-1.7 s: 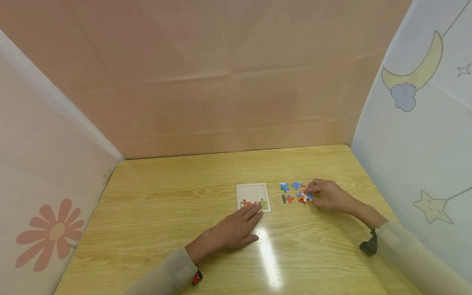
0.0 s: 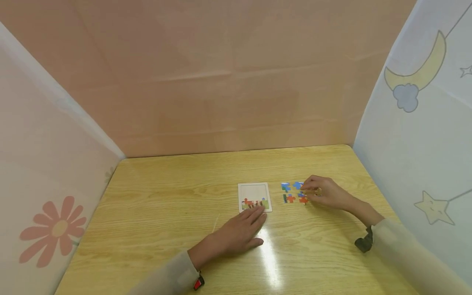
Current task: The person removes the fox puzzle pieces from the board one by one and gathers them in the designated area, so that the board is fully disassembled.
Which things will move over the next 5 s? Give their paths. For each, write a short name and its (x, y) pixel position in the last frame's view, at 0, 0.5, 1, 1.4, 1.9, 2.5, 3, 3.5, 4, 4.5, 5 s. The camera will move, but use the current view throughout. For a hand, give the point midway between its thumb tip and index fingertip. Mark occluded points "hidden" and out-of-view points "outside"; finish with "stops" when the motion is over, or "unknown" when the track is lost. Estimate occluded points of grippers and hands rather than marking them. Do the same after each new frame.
right hand: (309, 196) (283, 192) (263, 193) (256, 195) (252, 200) (250, 202) stops

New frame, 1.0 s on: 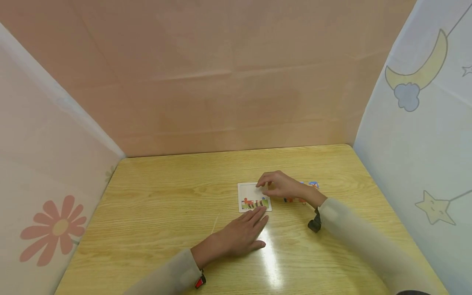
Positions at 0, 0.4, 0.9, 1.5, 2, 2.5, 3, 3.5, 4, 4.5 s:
right hand: (263, 193) (256, 194) (252, 199) stops

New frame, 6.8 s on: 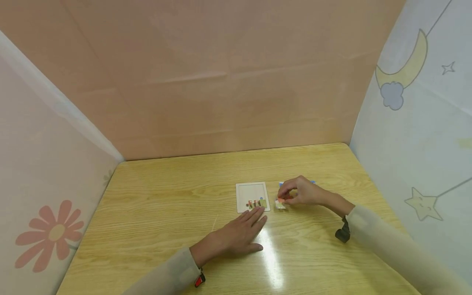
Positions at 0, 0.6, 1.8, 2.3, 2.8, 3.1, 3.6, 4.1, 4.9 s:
orange and pale green puzzle piece: (281, 204) (288, 210) stops
right hand: (285, 204) (293, 210) (294, 211) (289, 206) (273, 196) (265, 194) (256, 197) (255, 203) (255, 204)

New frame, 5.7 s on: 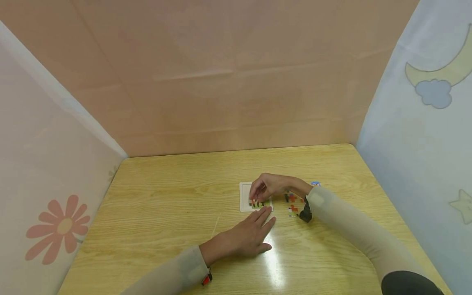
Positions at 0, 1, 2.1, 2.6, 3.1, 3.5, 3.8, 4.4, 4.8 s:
puzzle piece with fox legs: (257, 204) (257, 204) (267, 198) (278, 199) (290, 203) (298, 207) (303, 208) (308, 211) (308, 212)
right hand: (259, 204) (259, 202) (270, 196) (281, 198) (294, 201) (303, 205) (308, 207) (313, 210) (312, 211)

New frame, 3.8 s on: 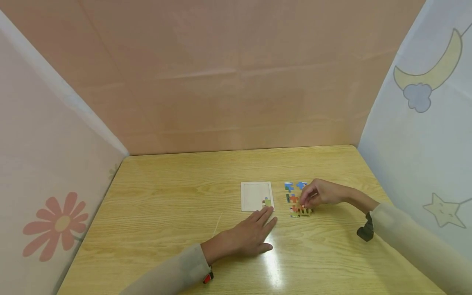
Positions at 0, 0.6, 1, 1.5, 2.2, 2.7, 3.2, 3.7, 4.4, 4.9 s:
right hand: (310, 209) (314, 212) (313, 213) (312, 212) (309, 208) (291, 199) (277, 198) (273, 202) stops

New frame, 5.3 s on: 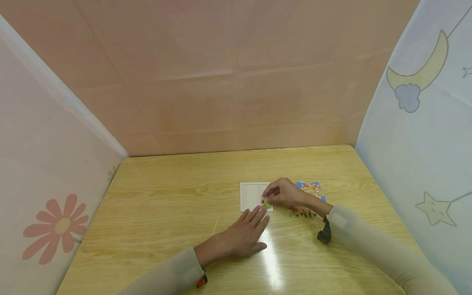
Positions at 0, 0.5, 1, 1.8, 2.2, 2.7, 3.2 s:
green corner puzzle piece: (267, 202) (268, 201) (277, 200) (302, 203) (314, 206) (324, 210) (325, 212)
right hand: (269, 202) (273, 198) (281, 197) (308, 200) (320, 202) (328, 207) (329, 210)

